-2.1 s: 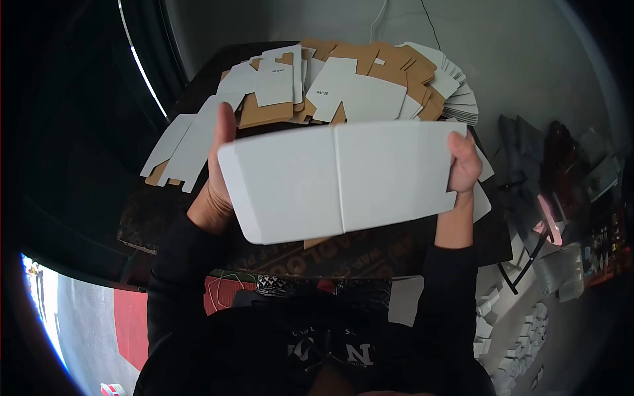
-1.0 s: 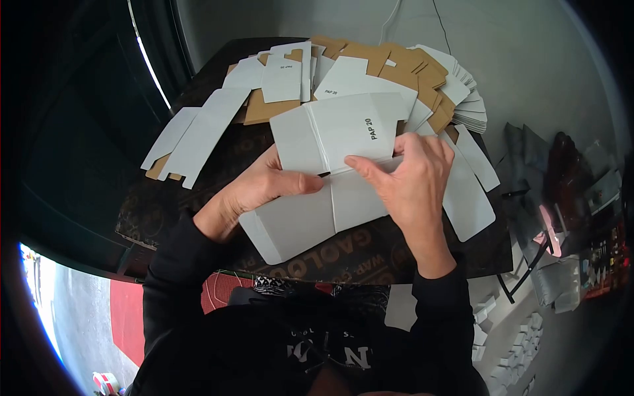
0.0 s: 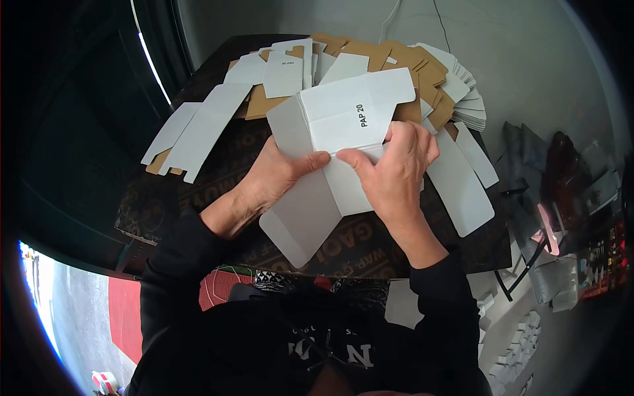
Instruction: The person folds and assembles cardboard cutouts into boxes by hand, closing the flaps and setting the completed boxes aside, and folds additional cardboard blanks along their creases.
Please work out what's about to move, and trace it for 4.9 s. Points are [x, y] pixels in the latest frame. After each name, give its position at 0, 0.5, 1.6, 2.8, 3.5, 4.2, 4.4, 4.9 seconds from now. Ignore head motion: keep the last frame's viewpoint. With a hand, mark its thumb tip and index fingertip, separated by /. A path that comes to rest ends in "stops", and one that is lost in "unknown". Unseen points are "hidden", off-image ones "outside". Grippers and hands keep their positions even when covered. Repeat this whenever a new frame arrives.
white and brown cardboard box: [335, 158] [323, 161] [329, 163] [332, 167] [354, 118] [310, 86] [295, 87] [315, 109]
left hand: [330, 158]/[316, 130] [314, 164]/[310, 129] [284, 142]/[306, 136] [308, 176]/[311, 175] [229, 85]/[243, 68] [276, 96]/[277, 87] [291, 100]/[280, 83] [306, 111]/[299, 99]
right hand: [350, 141]/[381, 137] [399, 123]/[406, 123] [395, 158]/[396, 165] [401, 124]/[407, 129] [440, 120]/[433, 115] [368, 140]/[358, 128] [349, 151]/[338, 150] [394, 135]/[376, 113]

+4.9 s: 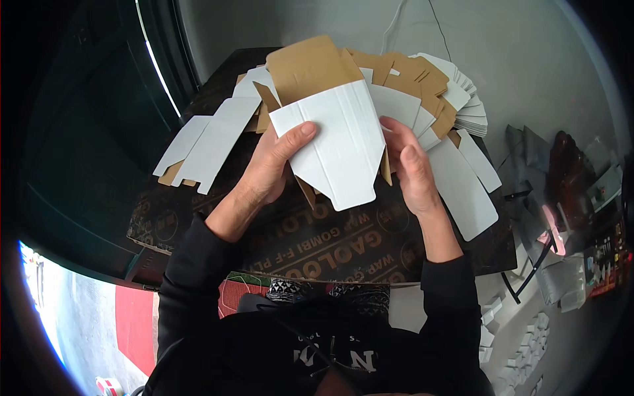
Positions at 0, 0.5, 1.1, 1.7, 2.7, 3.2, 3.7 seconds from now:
white and brown cardboard box: [325, 124] [340, 143] [336, 132] [349, 157] [352, 177] [341, 189] [336, 186]
flat white cardboard box blank: [206, 145] [206, 145] [206, 145] [206, 145] [200, 141] [199, 139] [190, 125]
left hand: [318, 127]/[309, 113] [326, 140]/[320, 129] [317, 133]/[312, 120] [324, 137]/[323, 140] [251, 157]/[241, 147] [208, 171]/[201, 168] [192, 149]/[190, 148]
right hand: [399, 147]/[382, 125] [381, 165]/[371, 122] [378, 170]/[366, 124] [383, 159]/[372, 123] [401, 151]/[389, 137] [293, 154]/[288, 152] [310, 167]/[301, 161]

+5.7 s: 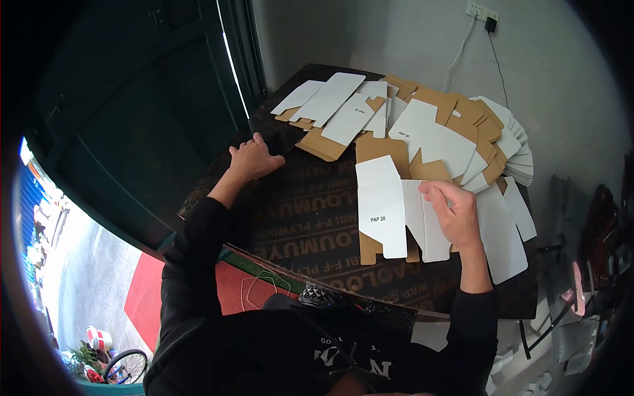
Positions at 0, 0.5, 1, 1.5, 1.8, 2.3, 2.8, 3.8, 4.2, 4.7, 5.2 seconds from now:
white and brown cardboard box: hidden [402, 205] [402, 205] [402, 204] [402, 205] [401, 203] [401, 204] [403, 208] [410, 213] [396, 219] [388, 217]
flat white cardboard box blank: [319, 101] [319, 101] [319, 101] [319, 101] [319, 101] [322, 98] [321, 97] [289, 140] [292, 142] [292, 142] [284, 145]
left hand: [279, 159]/[255, 139] [285, 157]/[263, 139] [287, 154]/[267, 127] [284, 154]/[263, 123] [262, 134]/[253, 124] [293, 120]/[290, 111] [319, 109]/[318, 100] [297, 182]/[297, 155] [395, 171]/[385, 146] [400, 205]/[406, 164] [333, 164]/[320, 154]

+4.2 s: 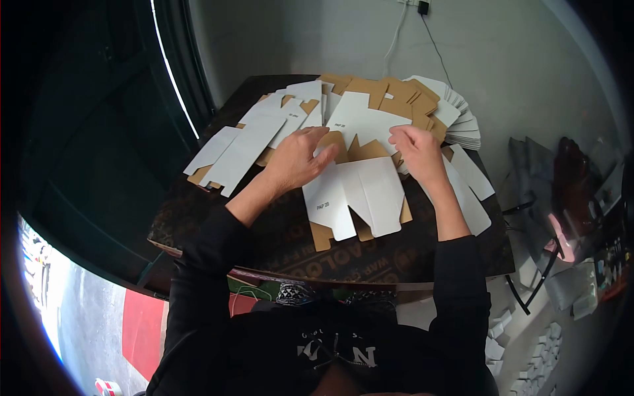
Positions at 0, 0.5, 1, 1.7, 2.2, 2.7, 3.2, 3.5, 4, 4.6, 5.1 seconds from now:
white and brown cardboard box: [353, 193] [340, 201] [334, 203] [339, 208] [347, 160] [358, 152] [356, 161] [356, 172] [357, 169] [345, 165] [356, 192]
left hand: [330, 157]/[318, 137] [340, 187]/[340, 149] [276, 164]/[264, 157] [289, 155]/[269, 160] [293, 115]/[286, 108] [352, 202]/[325, 120] [346, 201]/[343, 142] [344, 194]/[342, 153] [345, 194]/[329, 134] [330, 168]/[308, 119] [345, 200]/[324, 127]
right hand: [397, 139]/[392, 140] [372, 186]/[370, 162] [364, 192]/[363, 170] [366, 195]/[361, 172] [374, 177]/[387, 166] [368, 173]/[380, 148] [380, 172]/[375, 157] [378, 180]/[374, 183] [382, 178]/[371, 152] [400, 165]/[404, 155] [356, 170]/[350, 145]

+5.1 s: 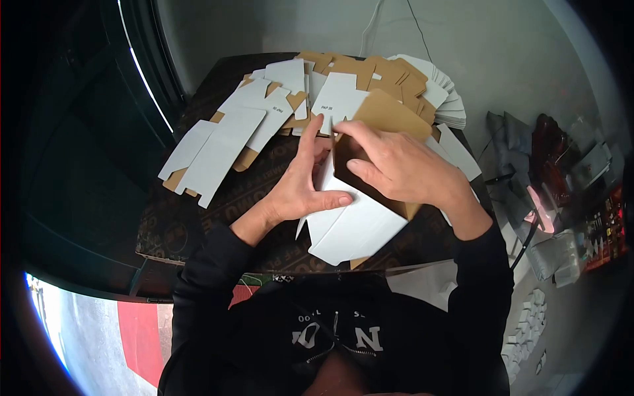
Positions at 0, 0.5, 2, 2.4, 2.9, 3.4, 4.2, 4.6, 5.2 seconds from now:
white and brown cardboard box: [362, 188] [352, 170] [360, 167] [362, 172] [359, 182] [364, 180] [359, 178] [364, 180] [362, 183]
left hand: [351, 198]/[320, 117] [296, 134]/[315, 116] [356, 206]/[312, 114] [359, 207]/[312, 122] [359, 216]/[325, 137] [351, 211]/[345, 160] [353, 206]/[341, 153] [351, 207]/[341, 155] [349, 210]/[344, 161]
right hand: [361, 166]/[353, 138] [373, 173]/[375, 176] [414, 155]/[401, 145] [386, 167]/[386, 166] [373, 183]/[373, 182] [381, 163]/[377, 145] [381, 163]/[372, 150] [386, 160]/[378, 154] [368, 171]/[367, 152]

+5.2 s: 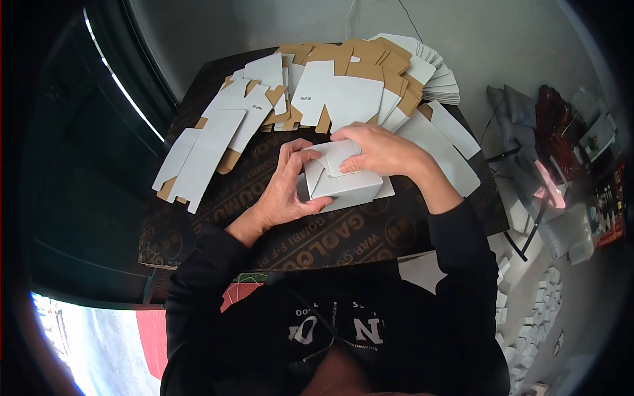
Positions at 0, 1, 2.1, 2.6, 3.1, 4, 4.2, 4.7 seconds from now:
white and brown cardboard box: [342, 173] [316, 169] [339, 180] [339, 180] [335, 173] [343, 160] stops
left hand: [331, 202]/[319, 152] [268, 134]/[299, 147] [268, 149]/[295, 127] [281, 181]/[290, 123] [326, 209]/[290, 131] [330, 199]/[314, 140] [330, 200]/[315, 141] [323, 200]/[311, 141]
right hand: [346, 160]/[344, 139] [376, 161]/[360, 127] [253, 374]/[230, 351] [300, 340]/[269, 311] [341, 185]/[326, 171] [380, 134]/[386, 126] [366, 157]/[373, 150] [365, 153]/[365, 134]

